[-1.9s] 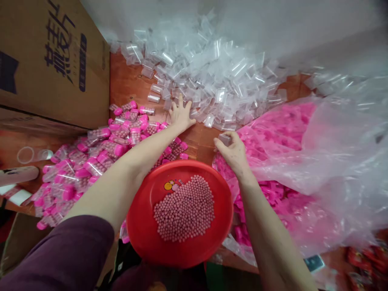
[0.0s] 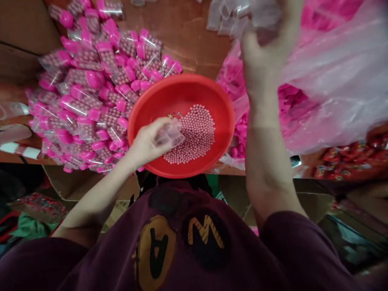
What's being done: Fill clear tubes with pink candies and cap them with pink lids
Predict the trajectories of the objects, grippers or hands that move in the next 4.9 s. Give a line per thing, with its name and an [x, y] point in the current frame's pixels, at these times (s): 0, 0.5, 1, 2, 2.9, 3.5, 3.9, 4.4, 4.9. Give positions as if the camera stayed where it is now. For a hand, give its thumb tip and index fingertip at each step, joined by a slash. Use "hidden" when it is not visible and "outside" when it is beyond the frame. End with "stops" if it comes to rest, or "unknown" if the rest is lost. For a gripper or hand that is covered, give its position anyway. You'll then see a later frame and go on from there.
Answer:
red plastic basin: [181, 125] [181, 125] [181, 125] [181, 125] [181, 125] [172, 152] [173, 148] [173, 153] [178, 140]
clear plastic candy tube: hidden hidden hidden hidden hidden [200, 142] [188, 131] [173, 141] hidden
clear plastic candy tube: [170, 134] [186, 155] [184, 157] [180, 161] hidden hidden hidden hidden hidden
left hand: [175, 140]/[174, 124] [179, 156]/[185, 144] unknown
right hand: [223, 76]/[210, 87] [192, 150]/[188, 139] [186, 158]/[182, 147] [182, 168]/[183, 151] [183, 174]/[174, 169] [201, 127]/[201, 118] [186, 127]/[181, 120] [166, 146]/[163, 136] [192, 121]/[189, 117]

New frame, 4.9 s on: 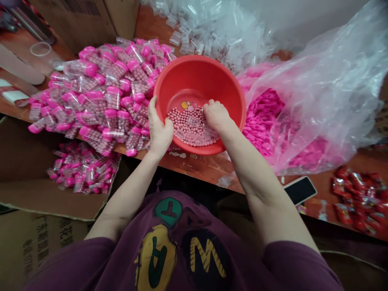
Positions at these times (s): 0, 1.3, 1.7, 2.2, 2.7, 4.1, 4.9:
clear plastic candy tube: hidden [197, 116] [197, 123] [194, 118] [179, 107] [179, 103] [194, 106]
left hand: [166, 120]/[155, 93] [201, 112]/[208, 111] [200, 120]/[205, 122] [197, 109]/[201, 107] [176, 90]/[179, 91] [189, 107]/[184, 85] [204, 112]/[202, 104]
right hand: [207, 110]/[202, 112] [197, 123]/[204, 100] [200, 130]/[203, 115] [204, 120]/[209, 117] [187, 121]/[190, 114] [194, 105]/[205, 89] [189, 117]/[202, 99]

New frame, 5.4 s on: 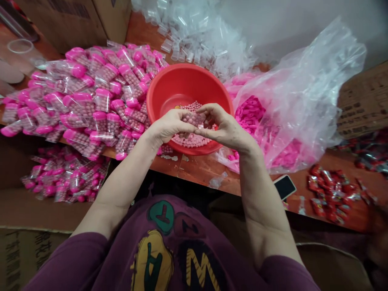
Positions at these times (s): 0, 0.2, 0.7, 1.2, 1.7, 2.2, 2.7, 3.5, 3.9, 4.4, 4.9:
clear plastic candy tube: [193, 120] [193, 123] [194, 125] [193, 128] [194, 129] [194, 129] [192, 129] [191, 130] [192, 129] [176, 108] [171, 109]
left hand: [198, 132]/[193, 124] [197, 136]/[195, 128] [193, 136]/[194, 132] [193, 138]/[194, 133] [194, 139]/[192, 134] [195, 140]/[193, 134] [195, 141]/[191, 134] [191, 138]/[197, 130] [189, 133]/[195, 128] [189, 114]/[180, 101] [183, 114]/[174, 98]
right hand: [195, 133]/[196, 113] [200, 135]/[198, 117] [199, 136]/[199, 119] [200, 138]/[201, 125] [199, 140]/[198, 125] [199, 139]/[201, 129] [199, 138]/[200, 128] [198, 129]/[203, 128] [193, 128]/[196, 123] [194, 130]/[189, 130] [178, 139]/[171, 136]

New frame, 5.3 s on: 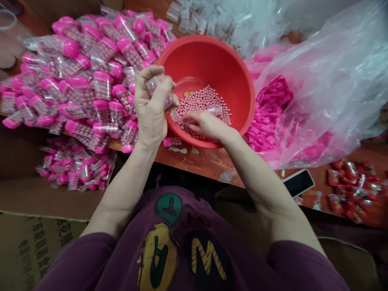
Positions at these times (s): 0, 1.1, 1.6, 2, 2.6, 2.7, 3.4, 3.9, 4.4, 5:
clear plastic candy tube: [159, 87] [170, 87] [201, 99] [204, 102] [202, 106] [203, 107] [203, 110] [208, 112] [206, 164] [205, 157]
clear plastic candy tube: hidden hidden [220, 104] [224, 110] [224, 116] [223, 115] [214, 114] [216, 117] [199, 157] [199, 156]
left hand: [175, 74]/[161, 72] [185, 99]/[176, 71] [212, 110]/[205, 98] [218, 113]/[213, 102] [216, 119]/[210, 107] [215, 120]/[209, 106] [211, 126]/[212, 107] [220, 126]/[219, 112] [214, 175]/[215, 156] [210, 164]/[209, 155]
right hand: [191, 122]/[184, 122] [186, 126]/[180, 120] [203, 106]/[212, 87] [215, 116]/[218, 101] [214, 125]/[227, 118] [214, 126]/[228, 117] [220, 109]/[218, 108] [229, 111]/[220, 107] [225, 179]/[223, 166] [246, 118]/[240, 114]

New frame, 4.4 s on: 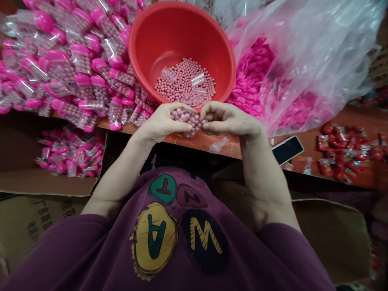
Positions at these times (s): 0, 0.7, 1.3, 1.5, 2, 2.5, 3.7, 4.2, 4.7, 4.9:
clear plastic candy tube: [188, 121] [193, 127] [199, 128] [197, 129] [196, 130] [196, 130] stops
clear plastic candy tube: [181, 116] [187, 126] [192, 129] [191, 130] [190, 130] [192, 131] stops
pink plastic lid: hidden hidden hidden hidden [211, 134] [204, 128] [203, 129] [203, 130] [204, 132] [205, 134]
left hand: [195, 130]/[196, 114] [198, 133]/[196, 124] [203, 131]/[200, 128] [202, 132]/[199, 128] [200, 133]/[198, 129] [197, 136]/[198, 132] stops
right hand: [203, 128]/[203, 121] [223, 74]/[220, 74] [230, 122]/[229, 122] [228, 116]/[228, 110] [212, 126]/[211, 125] [206, 128]/[204, 125] [208, 132]/[204, 127] [208, 135]/[203, 128] [209, 139]/[206, 129] [209, 137]/[218, 129]

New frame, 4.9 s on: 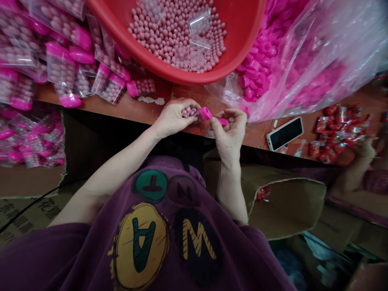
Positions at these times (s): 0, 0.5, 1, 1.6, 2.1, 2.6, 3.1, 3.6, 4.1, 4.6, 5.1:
clear plastic candy tube: [194, 112] [193, 112] [197, 113] [198, 113] [183, 104] [165, 93] stops
clear plastic candy tube: [187, 112] [187, 112] [190, 111] [191, 110] [175, 109] [195, 105] [197, 106] [196, 112] [194, 110] [193, 110] [193, 107]
pink plastic lid: [207, 114] [207, 114] [207, 111] [205, 113] hidden hidden hidden [165, 83] stops
pink plastic lid: hidden hidden hidden hidden hidden hidden [222, 101] [209, 109] [205, 109] [204, 109] [208, 108]
left hand: [198, 118]/[199, 112] [197, 119]/[199, 112] [198, 117]/[200, 112] [199, 116]/[200, 110] [187, 109]/[181, 100] [201, 112]/[201, 102] [205, 111]/[207, 105] [205, 117]/[203, 117] [199, 116]/[203, 114] [200, 116]/[201, 116] [202, 115]/[206, 109]
right hand: [211, 119]/[224, 106] [221, 120]/[230, 108] [188, 123]/[206, 106] [189, 121]/[206, 104] [186, 108]/[192, 89] [250, 81]/[249, 79] [218, 103]/[222, 100] [213, 111]/[208, 103] [210, 112]/[204, 103] [208, 115]/[202, 104] [217, 115]/[228, 94]

